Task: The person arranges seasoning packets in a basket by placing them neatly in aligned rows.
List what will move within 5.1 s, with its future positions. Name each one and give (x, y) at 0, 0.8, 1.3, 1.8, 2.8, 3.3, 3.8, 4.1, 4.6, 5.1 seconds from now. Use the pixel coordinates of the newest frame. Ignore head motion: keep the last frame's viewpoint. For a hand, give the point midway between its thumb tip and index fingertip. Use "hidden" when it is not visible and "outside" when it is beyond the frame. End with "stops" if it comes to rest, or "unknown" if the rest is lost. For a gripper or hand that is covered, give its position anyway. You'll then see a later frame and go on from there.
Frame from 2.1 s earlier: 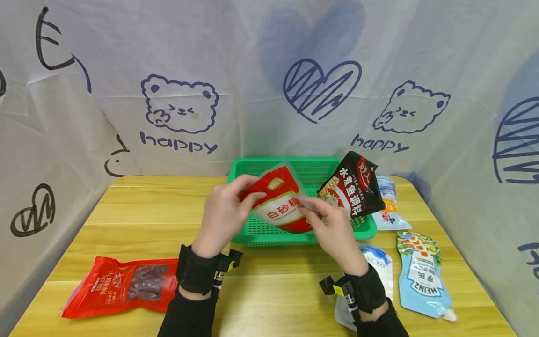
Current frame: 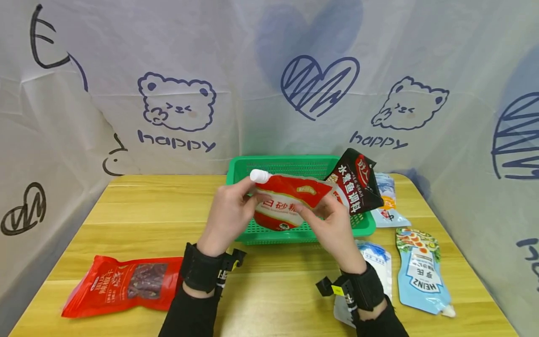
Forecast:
red and white sugar pouch with spout: (284, 200) (290, 199) (293, 195) (288, 198) (286, 205) (292, 201) (314, 193) (323, 192) (330, 195) (322, 193)
left hand: (266, 189) (274, 191) (274, 200) (266, 196) (266, 199) (259, 190) (237, 192) (237, 195) (233, 199) (232, 199)
right hand: (295, 198) (301, 194) (304, 193) (311, 188) (309, 193) (317, 188) (337, 180) (344, 179) (345, 174) (330, 164)

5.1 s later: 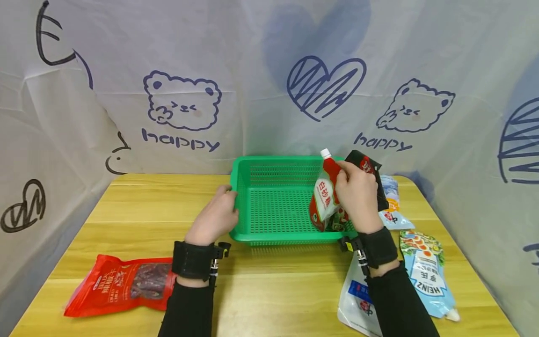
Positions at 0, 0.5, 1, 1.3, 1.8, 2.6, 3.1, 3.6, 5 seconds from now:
red dried chili packet: (125, 285) (125, 285) (125, 285) (125, 285) (125, 285) (125, 285) (141, 284) (149, 267) (239, 215)
left hand: (236, 199) (237, 199) (237, 199) (236, 199) (233, 193) (179, 233) (159, 280) (167, 266) (247, 214)
right hand: (335, 165) (341, 167) (290, 207) (268, 232) (267, 234) (267, 234) (268, 234) (268, 234) (284, 209)

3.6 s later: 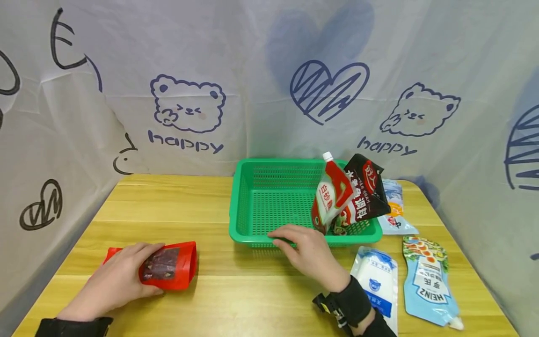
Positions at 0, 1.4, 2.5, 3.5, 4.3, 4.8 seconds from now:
red dried chili packet: (152, 265) (237, 216) (253, 222) (265, 200) (256, 199) (262, 212)
left hand: (169, 265) (248, 215) (266, 218) (231, 181) (233, 183) (246, 191)
right hand: (269, 236) (285, 211) (285, 213) (301, 206) (299, 204) (284, 213)

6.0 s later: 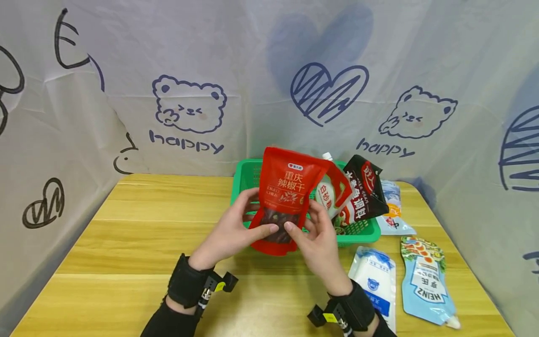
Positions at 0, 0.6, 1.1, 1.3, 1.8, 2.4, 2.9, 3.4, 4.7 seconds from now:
red dried chili packet: (284, 199) (283, 199) (285, 214) (287, 219) (295, 208) (309, 191) stops
left hand: (269, 205) (267, 206) (266, 215) (268, 217) (265, 206) (248, 201) (246, 211) stops
right hand: (291, 210) (298, 207) (310, 202) (309, 206) (320, 201) (319, 185) (311, 189) (312, 182) (371, 202)

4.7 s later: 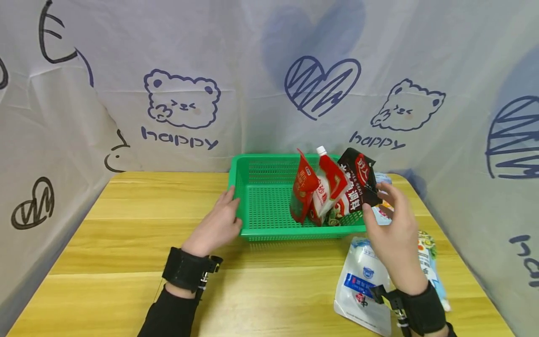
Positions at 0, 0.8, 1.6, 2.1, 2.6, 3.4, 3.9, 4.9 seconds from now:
white and blue salt packet: (365, 285) (365, 284) (365, 285) (366, 286) (341, 260) (273, 225) (271, 224) (266, 216)
right hand: (365, 194) (362, 243) (361, 245) (366, 247) (351, 224) (285, 196) stops

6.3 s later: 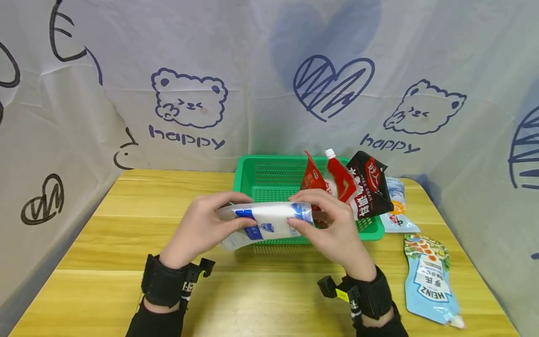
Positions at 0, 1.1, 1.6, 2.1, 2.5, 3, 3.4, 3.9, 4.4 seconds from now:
white and blue salt packet: (264, 222) (257, 214) (262, 219) (264, 225) (265, 223) (267, 211) (269, 198) (265, 200) (270, 212)
left hand: (253, 212) (244, 207) (252, 214) (260, 217) (259, 215) (247, 199) (248, 193) (248, 195) (255, 201)
right hand: (288, 212) (288, 204) (280, 212) (272, 221) (274, 220) (283, 211) (289, 203) (282, 205) (281, 207)

